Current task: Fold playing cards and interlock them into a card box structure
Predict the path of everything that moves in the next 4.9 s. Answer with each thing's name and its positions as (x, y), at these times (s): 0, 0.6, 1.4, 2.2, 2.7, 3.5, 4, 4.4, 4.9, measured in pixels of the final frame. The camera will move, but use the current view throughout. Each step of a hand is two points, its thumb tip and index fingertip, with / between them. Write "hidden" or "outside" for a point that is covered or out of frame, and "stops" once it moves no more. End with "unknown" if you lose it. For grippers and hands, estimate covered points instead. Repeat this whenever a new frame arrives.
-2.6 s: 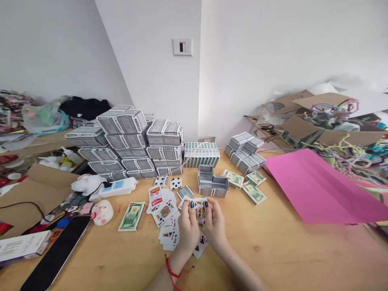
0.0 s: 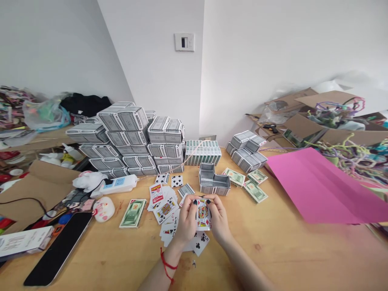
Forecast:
interlocked pair of folded playing cards: (203, 213) (203, 215) (201, 210) (198, 211) (199, 199) (201, 210) (205, 202) (201, 204) (201, 206)
right hand: (209, 203)/(206, 202) (206, 199)/(208, 211) (206, 202)/(206, 212) (203, 203)/(201, 209) (207, 198)/(205, 201) (204, 204)/(204, 207) (212, 196)/(213, 200) (208, 198)/(208, 201) (208, 201)/(208, 199)

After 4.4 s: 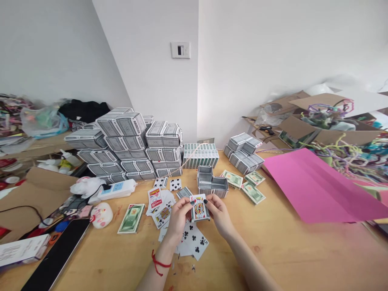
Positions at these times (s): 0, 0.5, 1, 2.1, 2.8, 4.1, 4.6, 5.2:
left hand: (194, 205)/(194, 205) (193, 207)/(195, 206) (190, 207)/(194, 211) (196, 203)/(195, 213) (193, 208)/(198, 203) (195, 213)/(197, 218) stops
right hand: (206, 200)/(206, 203) (206, 204)/(206, 202) (206, 202)/(202, 205) (203, 204)/(204, 208) (201, 210)/(197, 211) (209, 195)/(201, 200) (205, 199)/(207, 204) (201, 203)/(205, 209)

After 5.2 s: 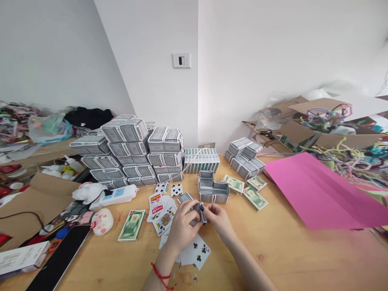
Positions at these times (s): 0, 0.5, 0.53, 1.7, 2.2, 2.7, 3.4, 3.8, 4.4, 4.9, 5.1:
left hand: (197, 221)/(199, 224) (197, 220)/(200, 225) (197, 220)/(200, 225) (201, 225)/(203, 203) (201, 225)/(204, 206) (199, 212)/(198, 202) (199, 217)/(200, 203) (207, 227)/(205, 204) (201, 221)/(203, 202) stops
right hand: (203, 208)/(207, 215) (203, 209)/(203, 215) (203, 209)/(204, 215) (203, 218)/(199, 213) (201, 219)/(199, 214) (200, 221)/(201, 204) (206, 212)/(208, 196) (207, 216)/(206, 196) (208, 206)/(203, 201) (206, 205)/(201, 209) (206, 205)/(201, 209)

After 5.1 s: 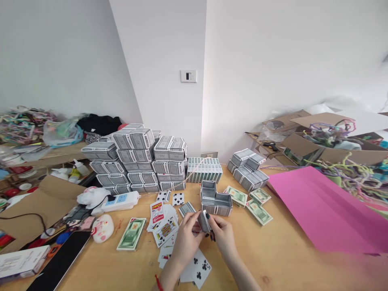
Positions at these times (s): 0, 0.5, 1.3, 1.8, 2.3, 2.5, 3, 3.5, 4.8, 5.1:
interlocked pair of folded playing cards: (204, 222) (204, 223) (198, 216) (199, 220) (203, 229) (202, 231) (185, 211) (191, 205) stops
red face playing card: hidden hidden hidden hidden (186, 228) (186, 228) (186, 228) (191, 229) (209, 222) (210, 219)
jack of diamonds playing card: hidden hidden hidden hidden hidden hidden hidden hidden (193, 227) (192, 217)
left hand: (201, 232)/(203, 213) (201, 233)/(204, 213) (196, 226)/(197, 206) (194, 220)/(198, 221) (201, 225)/(199, 237) (201, 226)/(198, 242) (185, 213)/(182, 228) (180, 216)/(182, 216) (191, 234)/(187, 232) (187, 225)/(180, 236)
right hand: (208, 216)/(203, 220) (208, 217)/(204, 225) (206, 223)/(203, 223) (207, 219)/(205, 224) (210, 219)/(208, 230) (210, 219)/(210, 236) (207, 220)/(205, 228) (198, 237)/(197, 220) (215, 221)/(213, 223) (216, 218)/(214, 221)

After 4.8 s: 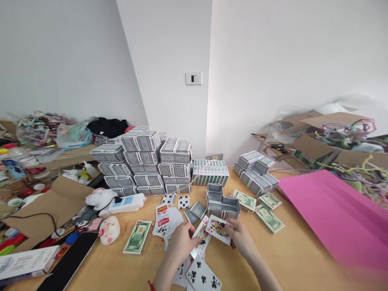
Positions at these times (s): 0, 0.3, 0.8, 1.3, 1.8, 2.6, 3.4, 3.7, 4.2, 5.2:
red face playing card: (219, 229) (221, 225) (217, 237) (217, 234) (204, 222) (215, 225) (216, 223) (216, 225) (217, 227) (219, 232)
jack of diamonds playing card: (199, 232) (198, 222) (206, 223) (208, 232) (210, 223) (206, 225) (207, 225) (207, 226) (207, 227) (209, 229)
left hand: (198, 239)/(193, 237) (193, 229)/(187, 241) (197, 224)/(194, 236) (201, 224)/(201, 226) (203, 224)/(200, 233) (201, 224)/(204, 229) (201, 224)/(202, 229) (200, 224)/(202, 229) (201, 226)/(204, 221) (204, 226)/(208, 227)
right hand: (223, 227)/(221, 229) (223, 223)/(222, 227) (213, 229)/(211, 231) (214, 228)/(214, 235) (215, 224)/(215, 228) (213, 225)/(212, 232) (214, 226)/(211, 225) (214, 226)/(212, 226) stops

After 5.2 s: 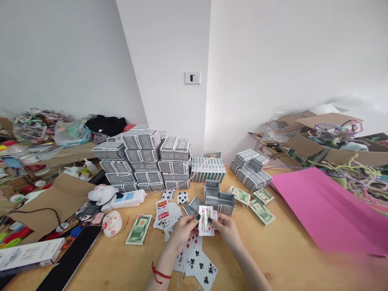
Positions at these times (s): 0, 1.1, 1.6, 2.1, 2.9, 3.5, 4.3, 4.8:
red face playing card: (213, 217) (210, 221) (209, 222) (207, 222) (209, 221) (208, 226) (201, 223) (199, 224)
jack of diamonds playing card: (206, 221) (204, 223) (202, 224) (198, 221) (201, 220) (206, 226) (199, 222) (197, 223)
left hand: (201, 218)/(205, 219) (196, 218)/(197, 227) (196, 217)/(196, 226) (193, 216)/(195, 221) (195, 217)/(195, 224) (201, 221)/(200, 229) (210, 223)/(205, 220) (206, 223)/(202, 222)
right hand: (212, 220)/(209, 221) (206, 226)/(207, 226) (205, 225)/(208, 228) (207, 223)/(200, 226) (212, 221)/(204, 222) (208, 230)/(212, 228) (203, 229)/(206, 232) (205, 230)/(202, 233)

